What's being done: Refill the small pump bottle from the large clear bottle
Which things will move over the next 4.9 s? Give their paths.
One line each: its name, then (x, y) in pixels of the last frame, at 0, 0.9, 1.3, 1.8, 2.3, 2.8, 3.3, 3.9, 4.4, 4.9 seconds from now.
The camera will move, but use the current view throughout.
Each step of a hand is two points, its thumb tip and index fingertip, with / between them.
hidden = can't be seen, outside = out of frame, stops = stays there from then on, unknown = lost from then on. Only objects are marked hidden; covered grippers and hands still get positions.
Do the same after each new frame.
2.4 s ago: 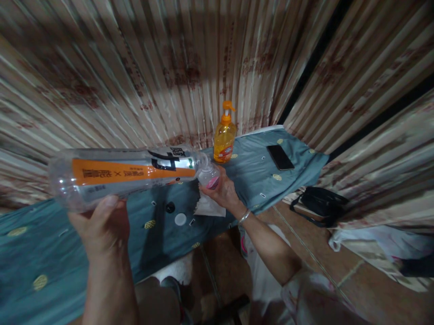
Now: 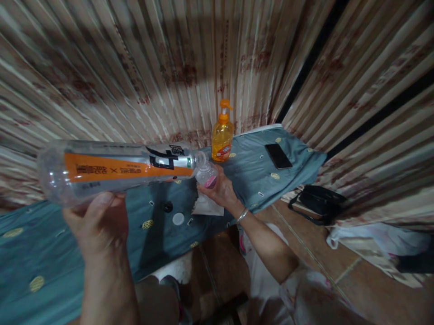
large clear bottle with orange label: (118, 169) (117, 168) (116, 168) (113, 167) (114, 166) (114, 164) (114, 164) (113, 161) stops
left hand: (125, 190)/(51, 136) (124, 188)/(43, 133) (124, 188)/(40, 131) (120, 189)/(62, 138) (120, 188)/(47, 131) (125, 186)/(57, 132) (117, 190)/(54, 138) (119, 185)/(56, 130) (118, 184)/(63, 132) (121, 181)/(52, 121)

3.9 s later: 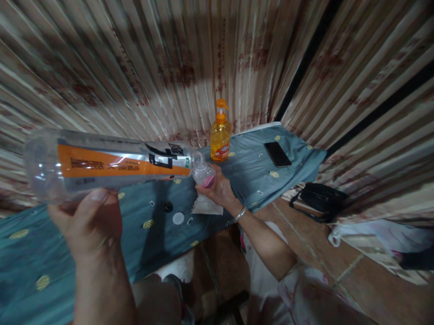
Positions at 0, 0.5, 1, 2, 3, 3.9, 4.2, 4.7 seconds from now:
large clear bottle with orange label: (111, 163) (112, 162) (111, 161) (112, 158) (114, 153) (139, 185) (150, 189) (134, 192)
left hand: (117, 186)/(55, 136) (116, 185)/(62, 137) (119, 183)/(51, 127) (116, 184)/(70, 144) (116, 175)/(33, 126) (128, 202)/(118, 193) (127, 201)/(137, 193) (121, 212)/(127, 204)

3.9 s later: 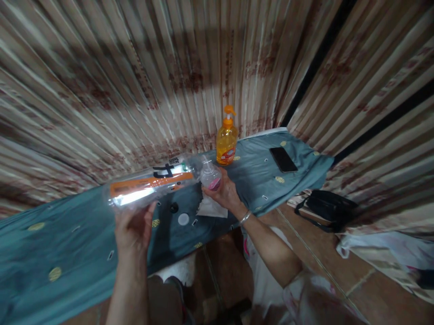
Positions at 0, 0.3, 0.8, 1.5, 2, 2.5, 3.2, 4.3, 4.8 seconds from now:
large clear bottle with orange label: (153, 183) (164, 188) (151, 189) (137, 192) (129, 193) (126, 209) stops
black bottle cap: (174, 208) (174, 208) (174, 208) (174, 208) (174, 208) (174, 208) (174, 208) (174, 207) (200, 200)
left hand: (139, 200)/(130, 191) (137, 199)/(146, 192) (130, 209)/(136, 202) unknown
right hand: (203, 188)/(214, 168) (204, 188)/(216, 167) (205, 187)/(219, 168) (206, 187)/(223, 169) (209, 188)/(226, 170) (208, 191)/(231, 165) (204, 191)/(226, 163) (233, 176)/(255, 151) (211, 201)/(211, 179)

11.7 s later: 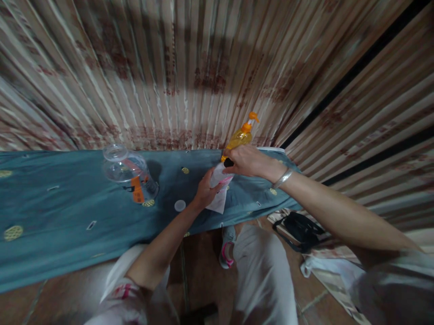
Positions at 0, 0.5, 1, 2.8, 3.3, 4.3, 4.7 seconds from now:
small clear bottle with pink label: (221, 177) (218, 176) (201, 178) (198, 181) (192, 175) (201, 177) (204, 178)
black bottle cap: (229, 162) (225, 160) (204, 158) (196, 159) (180, 149) (200, 162) (206, 166)
white paper tissue: (217, 201) (217, 201) (217, 201) (209, 160) (207, 194) (194, 190) (188, 188)
left hand: (224, 182)/(219, 169) (223, 183)/(214, 164) (209, 184)/(200, 175) (208, 183)/(197, 175) (200, 174)/(188, 170) unknown
right hand: (223, 168)/(227, 160) (220, 166)/(226, 161) (198, 164)/(206, 158) (210, 167)/(205, 162) (205, 181)/(196, 190) unknown

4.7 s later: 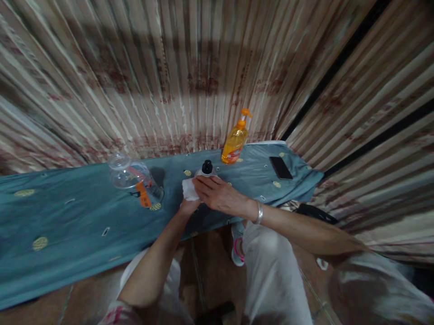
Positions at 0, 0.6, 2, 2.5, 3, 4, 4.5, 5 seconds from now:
large clear bottle with orange label: (136, 181) (136, 181) (136, 181) (136, 181) (136, 181) (159, 182) (167, 182) (176, 184)
small clear bottle with pink label: (205, 178) (200, 178) (244, 155) (244, 153) (243, 157) (238, 162) stops
black bottle cap: (207, 166) (190, 157) (241, 139) (244, 139) (247, 142) stops
white bottle cap: hidden hidden (186, 204) (186, 204) (186, 204) (186, 181) (186, 167) (179, 175)
white paper tissue: (191, 189) (214, 183) (215, 202) stops
left hand: (201, 179)/(204, 179) (205, 179)/(195, 175) (241, 163)/(231, 155) (243, 162)/(235, 154) unknown
right hand: (202, 198)/(192, 203) (208, 179)/(209, 183) (223, 173)/(237, 158) (229, 168)/(239, 158) (230, 170)/(245, 161) (184, 218)/(175, 204) (186, 177)/(182, 165) (186, 178)/(176, 171)

